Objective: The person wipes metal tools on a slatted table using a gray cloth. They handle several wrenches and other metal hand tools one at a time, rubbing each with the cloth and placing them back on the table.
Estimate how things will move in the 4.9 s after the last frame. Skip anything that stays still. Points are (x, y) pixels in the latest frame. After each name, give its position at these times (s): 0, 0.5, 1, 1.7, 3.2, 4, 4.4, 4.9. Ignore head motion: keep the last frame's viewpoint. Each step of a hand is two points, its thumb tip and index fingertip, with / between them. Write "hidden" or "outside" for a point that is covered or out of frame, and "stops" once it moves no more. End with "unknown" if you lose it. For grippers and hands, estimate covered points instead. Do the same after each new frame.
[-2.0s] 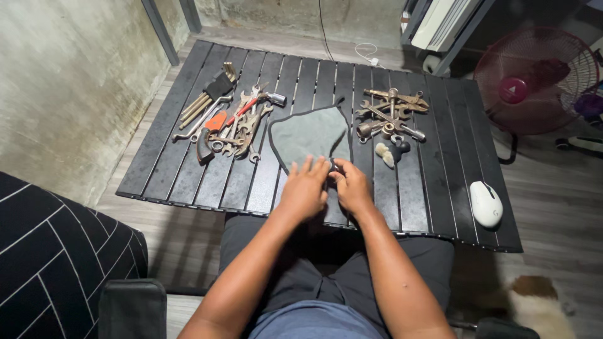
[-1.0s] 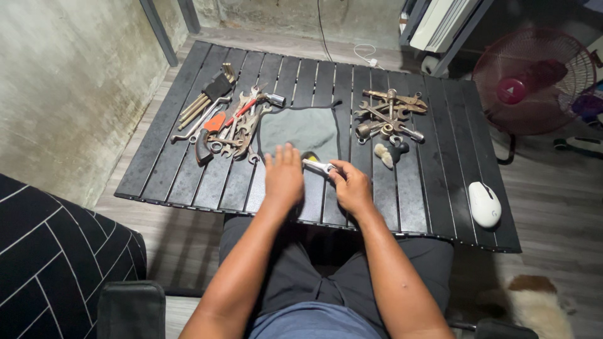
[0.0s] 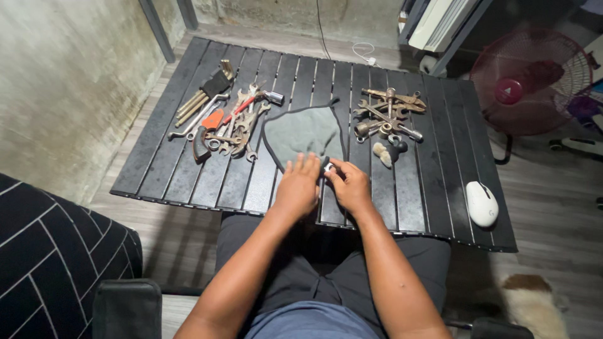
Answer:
left hand: (314, 187)/(315, 158) (307, 186)/(309, 158) (299, 179)/(298, 150) (324, 194)/(320, 162) (305, 171)/(303, 149) (301, 169)/(300, 144) (303, 171)/(305, 146) (311, 184)/(318, 157)

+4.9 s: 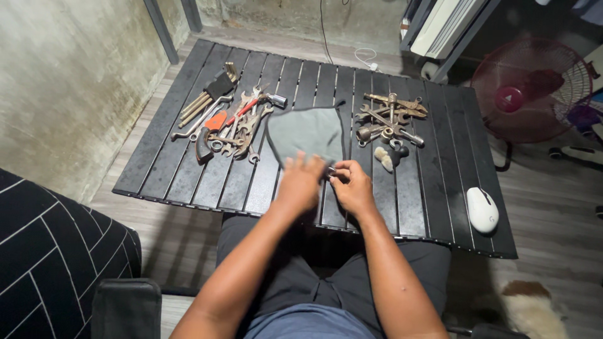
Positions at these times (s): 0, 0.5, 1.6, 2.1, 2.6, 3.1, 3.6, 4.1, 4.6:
left hand: (312, 186)/(320, 159) (312, 184)/(319, 158) (324, 195)/(326, 164) (314, 186)/(317, 156) (304, 177)/(302, 149) (301, 175)/(295, 147) (301, 170)/(298, 145) (316, 186)/(318, 159) (325, 193)/(326, 164)

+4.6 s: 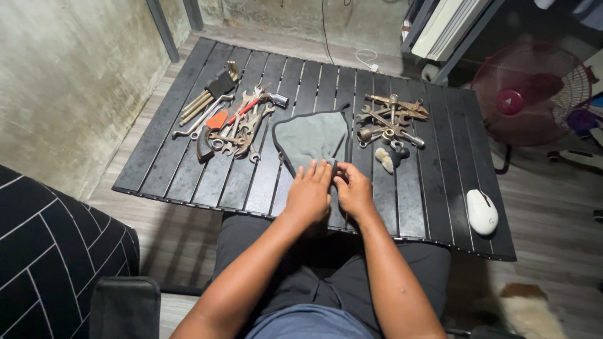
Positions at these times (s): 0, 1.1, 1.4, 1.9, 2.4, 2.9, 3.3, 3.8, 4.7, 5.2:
gray cloth with dark trim: (310, 143) (303, 138) (303, 138) (303, 139) (302, 134) (313, 137) (324, 149) (311, 153) (318, 147) (319, 147)
silver wrench: hidden (316, 169) (319, 170) (318, 170) (318, 177) (310, 160) (296, 160) (288, 175) (298, 174) (297, 174)
left hand: (324, 195)/(325, 166) (297, 176)/(292, 148) (303, 181)/(297, 152) (296, 175)/(292, 149) (307, 161)/(302, 146) (299, 165)/(296, 160) (289, 168)/(285, 160) (292, 177)/(286, 168) (295, 181)/(288, 161) (295, 180)/(292, 162)
right hand: (336, 177)/(335, 165) (333, 178)/(333, 168) (335, 178)/(333, 166) (334, 177)/(334, 166) (338, 175)/(336, 165) (329, 158)/(332, 144) (355, 157)/(356, 152) (299, 190)/(294, 167) (312, 178)/(307, 159) (309, 177)/(307, 158)

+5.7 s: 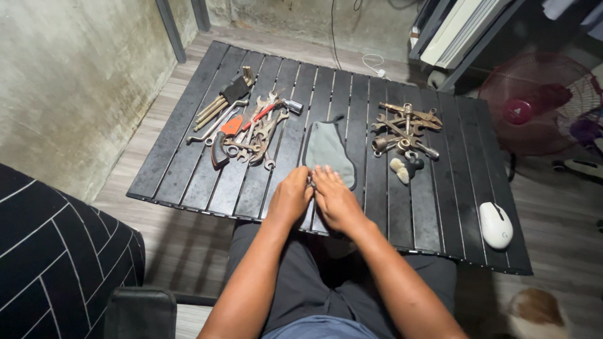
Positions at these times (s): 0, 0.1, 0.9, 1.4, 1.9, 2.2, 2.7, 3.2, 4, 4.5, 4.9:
silver wrench: (310, 181) (316, 182) (322, 181) (318, 183) (313, 184) (312, 183) (318, 181) (321, 180) (314, 183) stops
left hand: (312, 187)/(308, 172) (315, 189)/(308, 177) (317, 188)/(310, 184) (316, 188)/(310, 184) (314, 188)/(309, 182) (314, 187)/(308, 182) (316, 188)/(308, 184) (315, 189)/(308, 184) (315, 188)/(305, 170) stops
right hand: (320, 192)/(316, 172) (330, 188)/(325, 166) (336, 187)/(337, 164) (330, 190)/(329, 168) (324, 195)/(320, 174) (324, 196)/(321, 174) (331, 193)/(329, 172) (335, 185)/(333, 165) (326, 188)/(324, 168) (321, 197)/(316, 176) (321, 196)/(318, 175)

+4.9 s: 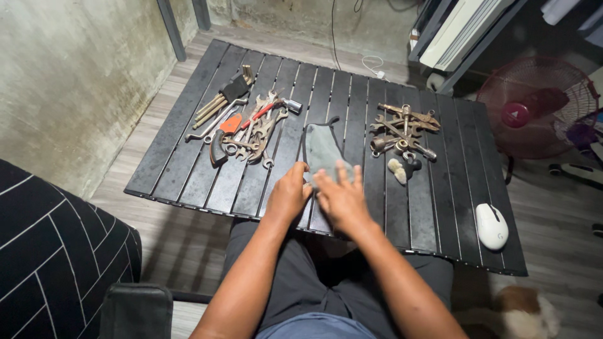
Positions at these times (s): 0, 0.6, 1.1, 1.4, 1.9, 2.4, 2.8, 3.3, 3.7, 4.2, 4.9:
gray cloth with dark trim: (325, 157) (331, 156) (329, 157) (327, 157) (335, 154) (333, 155) (328, 156) (332, 153) (338, 154) stops
left hand: (311, 186)/(305, 168) (315, 186)/(307, 171) (315, 187)/(308, 182) (313, 186)/(309, 182) (311, 189)/(311, 181) (314, 184)/(315, 175) (310, 175)/(310, 172) (308, 178)/(304, 169) (305, 176)/(303, 166) stops
right hand: (321, 196)/(318, 174) (322, 189)/(323, 171) (325, 192)/(324, 172) (320, 195)/(319, 175) (335, 184)/(337, 165) (328, 187)/(328, 168) (322, 193)/(321, 173) (327, 184)/(326, 167) stops

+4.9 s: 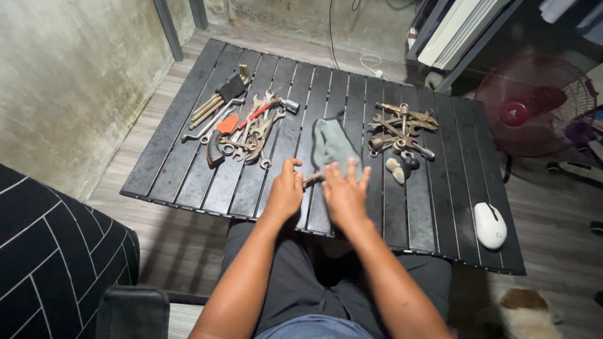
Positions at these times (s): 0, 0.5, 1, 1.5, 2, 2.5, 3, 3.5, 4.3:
right hand: (323, 183)/(326, 165) (314, 192)/(315, 173) (328, 183)/(332, 165) (315, 192)/(317, 174) (328, 183)/(331, 167) (317, 191)/(320, 172) (328, 182)/(333, 164) (316, 190)/(319, 171) (328, 183)/(331, 164)

